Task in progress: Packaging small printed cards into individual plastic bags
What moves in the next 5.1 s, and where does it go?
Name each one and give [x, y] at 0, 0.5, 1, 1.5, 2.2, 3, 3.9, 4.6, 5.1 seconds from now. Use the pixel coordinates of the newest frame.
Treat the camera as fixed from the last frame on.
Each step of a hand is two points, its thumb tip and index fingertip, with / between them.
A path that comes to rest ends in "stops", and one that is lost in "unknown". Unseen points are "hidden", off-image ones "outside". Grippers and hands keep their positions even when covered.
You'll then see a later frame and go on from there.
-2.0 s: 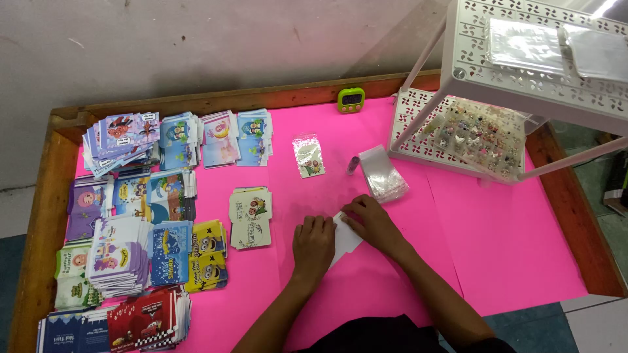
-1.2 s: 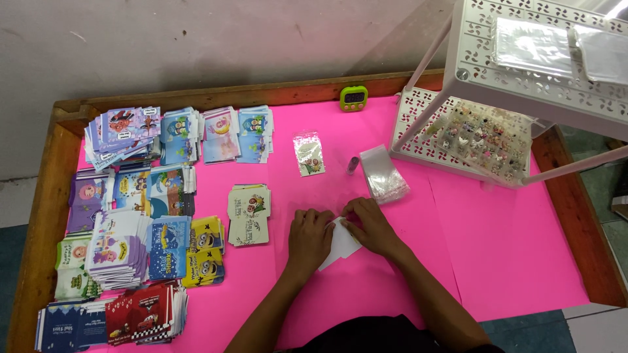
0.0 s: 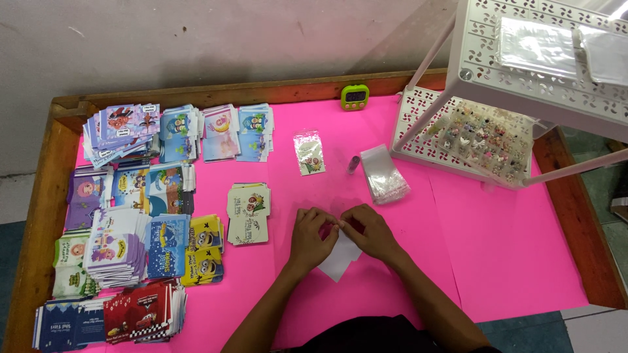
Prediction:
cream printed card envelope: [339, 253] [342, 250] [345, 245] [342, 250] [340, 247] [328, 240] [330, 218] [342, 203] [347, 205]
left hand: [336, 225]/[335, 227] [332, 233]/[329, 234] [332, 235]/[330, 233] [334, 232]/[333, 230] [335, 222]/[334, 225] [322, 212]/[320, 215] [308, 199]/[305, 191] [330, 219]/[318, 189] [337, 221]/[319, 190]
right hand: [340, 222]/[341, 220] [347, 220]/[344, 220] [353, 213]/[349, 216] [344, 220]/[342, 223] [353, 207]/[345, 214] [348, 221]/[347, 221] [342, 230]/[335, 224] [346, 215]/[351, 210] [349, 210]/[371, 192]

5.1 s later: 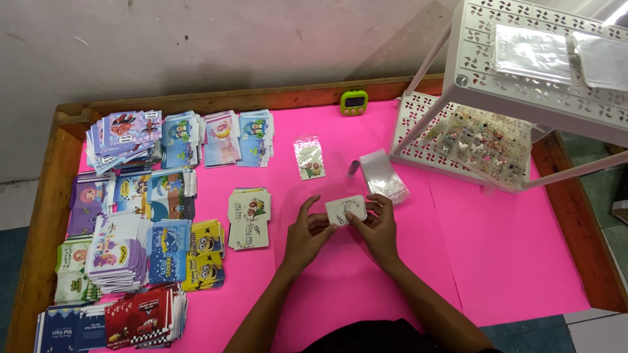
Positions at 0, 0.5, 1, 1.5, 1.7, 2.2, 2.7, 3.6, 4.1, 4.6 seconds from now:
left hand: [335, 227]/[318, 196] [333, 226]/[324, 203] [331, 224]/[323, 203] [335, 225]/[336, 213] [336, 225]/[341, 215] [332, 222]/[338, 213] [327, 220]/[334, 211] stops
right hand: [348, 216]/[370, 198] [347, 216]/[351, 214] [342, 215]/[346, 213] [349, 213]/[351, 215] [351, 214]/[355, 216] [343, 220]/[348, 209] [342, 227]/[351, 205] [346, 218]/[352, 219] [342, 223]/[347, 210] [347, 218]/[346, 213]

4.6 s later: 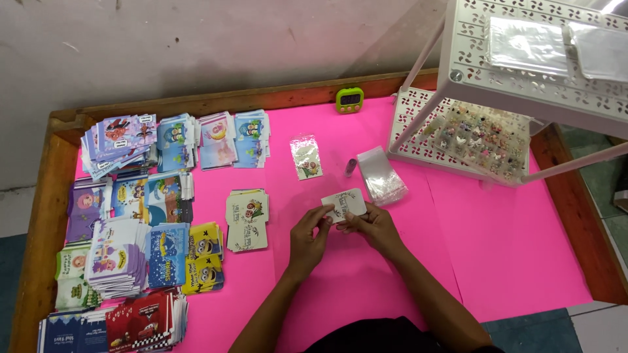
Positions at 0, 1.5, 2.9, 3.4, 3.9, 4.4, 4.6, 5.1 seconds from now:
cream printed card envelope: [343, 205] [337, 242] [337, 251] [318, 226] [343, 212] [337, 208] [340, 208] [341, 215]
left hand: [329, 217]/[333, 205] [333, 221]/[329, 220] [334, 223]/[333, 227] [305, 207]/[308, 211] [337, 226]/[329, 221] [334, 223]/[331, 226] [332, 224]/[331, 221] [332, 227]/[330, 226]
right hand: [346, 215]/[345, 210] [338, 227]/[334, 228] [336, 231]/[338, 240] [355, 217]/[352, 221] [353, 211]/[355, 205] [337, 228]/[345, 198] [342, 225]/[349, 200] [373, 200]/[379, 183]

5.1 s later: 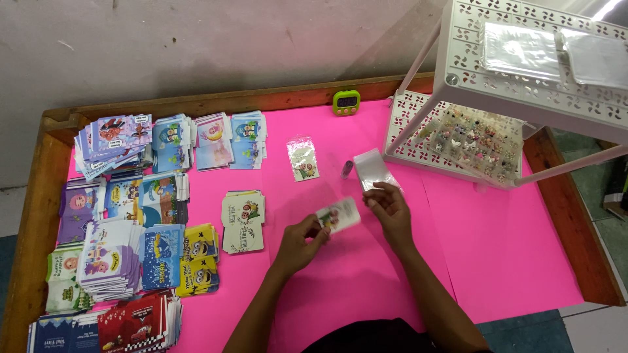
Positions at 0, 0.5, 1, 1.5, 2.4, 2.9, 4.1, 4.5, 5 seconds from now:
cream printed card envelope: [339, 217] [343, 234] [345, 240] [345, 241] [348, 244] [341, 243] [340, 213] [337, 210] [339, 224]
left hand: [329, 229]/[327, 228] [331, 226]/[331, 221] [333, 230]/[336, 227] [334, 231]/[337, 228] [334, 235]/[338, 230] [327, 226]/[330, 228] [334, 229]/[327, 217] [329, 224]/[325, 212] [330, 228]/[329, 226]
right hand: [370, 202]/[376, 185] [339, 227]/[339, 222] [337, 232]/[339, 229] [337, 233]/[339, 229] [337, 235]/[340, 231] [340, 233]/[341, 230] [338, 230]/[342, 214] [344, 224]/[350, 205] [347, 219]/[345, 209]

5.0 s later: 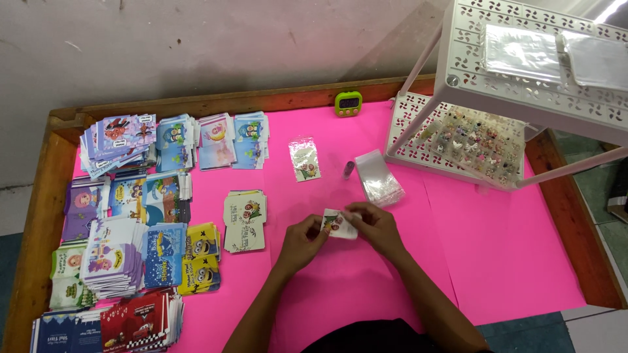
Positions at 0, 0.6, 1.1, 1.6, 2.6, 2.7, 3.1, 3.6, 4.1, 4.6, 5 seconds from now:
cream printed card envelope: [339, 225] [338, 229] [345, 225] [345, 225] [340, 227] [339, 227] [341, 224] [337, 226] [327, 217] [331, 212] [333, 211]
clear plastic bag: hidden [376, 178] [376, 180] [334, 218] [311, 211] [311, 210] [312, 208] [316, 207] [312, 209] [332, 215] [336, 215]
left hand: [331, 229]/[330, 226] [325, 219]/[315, 209] [348, 244]/[345, 229] [338, 229]/[330, 211] [311, 210]/[311, 199] [310, 209]/[310, 199] [311, 211]/[312, 201] [324, 215]/[323, 201] [318, 210]/[316, 196] [316, 213]/[319, 206] [321, 213]/[321, 214]
right hand: [348, 219]/[346, 210] [382, 190]/[388, 192] [386, 193]/[390, 190] [342, 224]/[343, 220] [335, 230]/[343, 212] [340, 227]/[344, 212] [340, 223]/[346, 213] [334, 227]/[343, 208] [336, 224]/[341, 208] [344, 222]/[348, 205] [343, 225]/[349, 209]

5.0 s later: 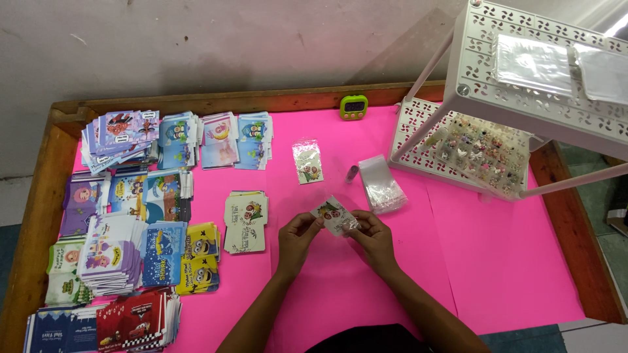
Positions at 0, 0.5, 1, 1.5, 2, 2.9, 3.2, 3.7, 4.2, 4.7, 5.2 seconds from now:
clear plastic bag: [338, 220] [344, 223] [340, 218] [342, 221] [345, 222] [343, 224] [344, 223] [340, 226] [324, 217] [330, 217] [333, 217]
left hand: [322, 218]/[322, 218] [328, 224]/[328, 224] [320, 219]/[321, 221] [327, 224]/[325, 226] [328, 225]/[330, 226] [321, 221]/[320, 217] [320, 221]/[320, 215] [313, 217]/[313, 208] [324, 223]/[320, 218] [341, 229]/[332, 226] [322, 223]/[319, 221]
right hand: [344, 230]/[350, 214] [345, 226]/[348, 225] [342, 229]/[343, 218] [347, 228]/[349, 219] [345, 227]/[351, 226] [343, 230]/[348, 226] [344, 228]/[349, 227] [342, 232]/[346, 229] [361, 215]/[347, 211] [344, 228]/[345, 224] [344, 224]/[345, 220]

